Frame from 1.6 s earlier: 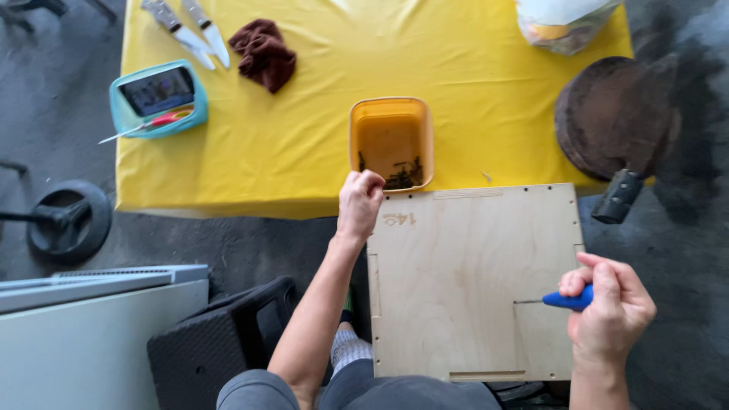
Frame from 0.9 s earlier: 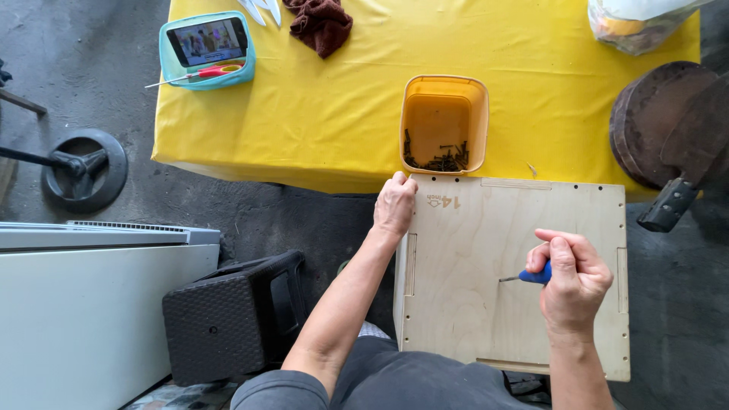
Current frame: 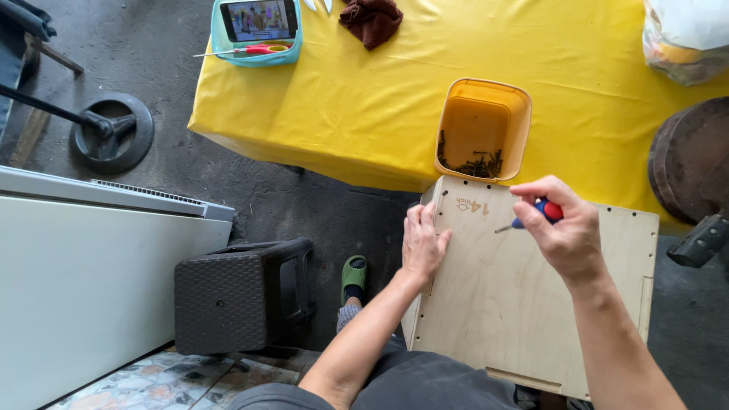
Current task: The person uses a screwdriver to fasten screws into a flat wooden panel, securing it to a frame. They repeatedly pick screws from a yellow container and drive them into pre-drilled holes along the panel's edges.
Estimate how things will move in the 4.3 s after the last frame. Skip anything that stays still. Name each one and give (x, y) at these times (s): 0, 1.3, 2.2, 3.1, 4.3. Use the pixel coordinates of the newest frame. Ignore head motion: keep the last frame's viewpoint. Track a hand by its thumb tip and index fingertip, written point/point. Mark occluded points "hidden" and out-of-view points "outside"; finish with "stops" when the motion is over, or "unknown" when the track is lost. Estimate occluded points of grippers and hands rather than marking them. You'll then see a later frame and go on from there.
blue and red screwdriver: (532, 218) (478, 171) (471, 173) (468, 170) (451, 180)
left hand: (448, 234)/(431, 201) (463, 244)/(438, 211) stops
right hand: (519, 207)/(517, 199) (487, 143)/(475, 144) (475, 159)/(461, 158) (471, 182)/(465, 148) (471, 179)/(462, 168)

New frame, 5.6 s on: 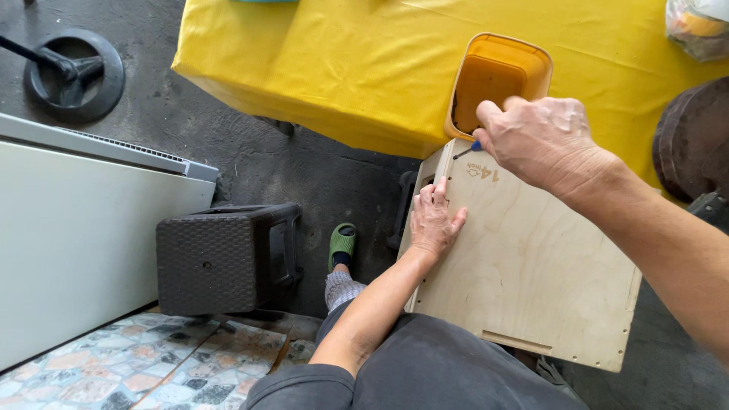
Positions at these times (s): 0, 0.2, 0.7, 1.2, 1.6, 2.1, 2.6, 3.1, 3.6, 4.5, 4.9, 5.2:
blue and red screwdriver: (476, 146) (471, 151) (487, 148) (478, 155) (486, 150) (476, 154) (486, 150) (478, 153) (469, 155) (463, 158) (467, 154) (471, 152)
right hand: (478, 136)/(498, 125) (481, 149)/(482, 135) (501, 145)/(508, 128) (507, 148)/(491, 135) (509, 144)/(504, 128) (502, 141)/(506, 135) (513, 147)/(510, 140) (492, 152)/(498, 146) (501, 153)/(495, 141) (499, 157)/(487, 146) (482, 143)/(476, 136) (481, 145)/(490, 147)

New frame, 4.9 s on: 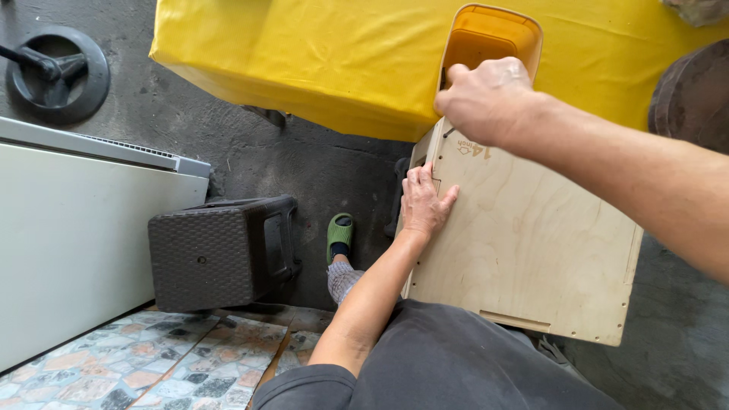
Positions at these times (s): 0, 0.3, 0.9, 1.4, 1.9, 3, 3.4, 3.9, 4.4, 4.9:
blue and red screwdriver: (451, 130) (454, 128) (461, 123) (457, 115) (506, 92) (450, 130) stops
small dark screw: (444, 136) (444, 135) (444, 134) (445, 128) (465, 115) (442, 133) stops
left hand: (456, 190)/(430, 163) (455, 189)/(429, 163) (458, 188)/(421, 164) (449, 192)/(430, 166) (387, 174)/(379, 173) (462, 199)/(430, 163) stops
right hand: (465, 117)/(459, 111) (464, 119)/(473, 121) (487, 116)/(481, 105) (482, 93)/(486, 89) (531, 80)/(528, 70) (483, 123)/(482, 114) (473, 132)/(470, 127) (461, 109)/(463, 106) (480, 126)/(472, 120) (466, 110)/(467, 108)

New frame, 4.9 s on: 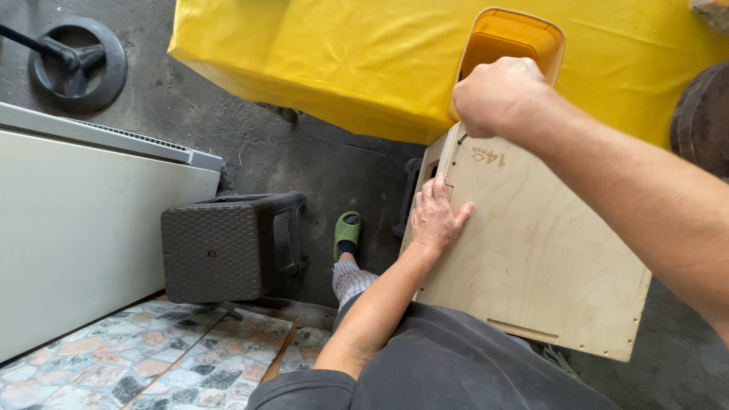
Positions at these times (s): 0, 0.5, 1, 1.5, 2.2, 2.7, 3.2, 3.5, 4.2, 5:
blue and red screwdriver: (464, 137) hidden hidden hidden (484, 130) (466, 140) (475, 133) (469, 135) stops
right hand: (484, 119)/(484, 117) (486, 131)/(494, 129) (491, 148)/(487, 135) (489, 133)/(492, 131) (497, 139)/(517, 125) (490, 121)/(494, 124) (500, 148)/(499, 131) (501, 116)/(509, 99) (508, 137)/(518, 138) (493, 133)/(492, 125)

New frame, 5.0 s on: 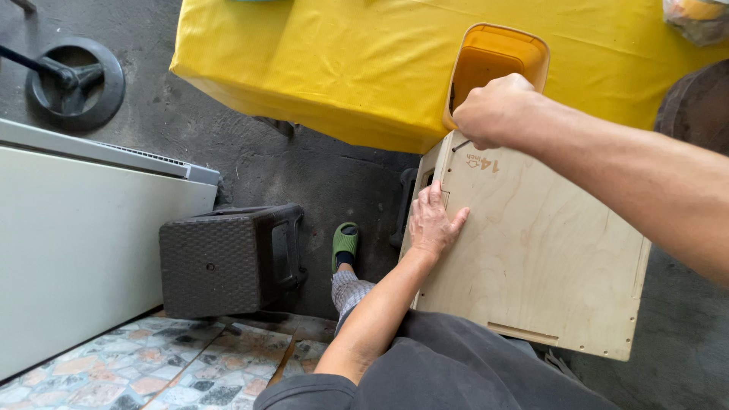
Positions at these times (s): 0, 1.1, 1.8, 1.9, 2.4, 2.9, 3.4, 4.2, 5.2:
blue and red screwdriver: (465, 142) (581, 185) (572, 189) (570, 190) (569, 194) (545, 176) (510, 168) (498, 167) (470, 165)
left hand: (467, 214)/(437, 182) (466, 94)/(466, 95) (437, 168)/(436, 164) (438, 173)/(438, 169) (439, 171)/(438, 170) (452, 180)/(447, 166) (466, 187)/(439, 161) (467, 189)/(442, 167) (467, 191)/(442, 171)
right hand: (489, 142)/(488, 135) (584, 194)/(601, 191) (595, 194)/(591, 193) (598, 192)/(589, 191) (594, 197)/(588, 194) (556, 202)/(565, 179) (533, 178)/(533, 171) (521, 172)/(514, 166) (500, 174)/(489, 147)

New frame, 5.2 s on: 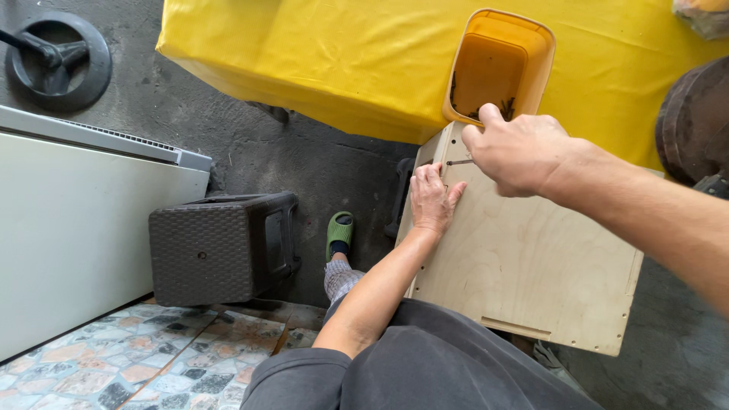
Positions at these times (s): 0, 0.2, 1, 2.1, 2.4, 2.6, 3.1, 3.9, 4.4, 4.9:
right hand: (498, 171)/(488, 143) (495, 154)/(491, 148) (495, 144)/(495, 139) (494, 160)/(501, 152) (496, 155)/(492, 142) (497, 159)/(493, 146) (487, 161)/(496, 154) (484, 157)/(490, 150) (475, 174)/(483, 150) (477, 170)/(481, 161)

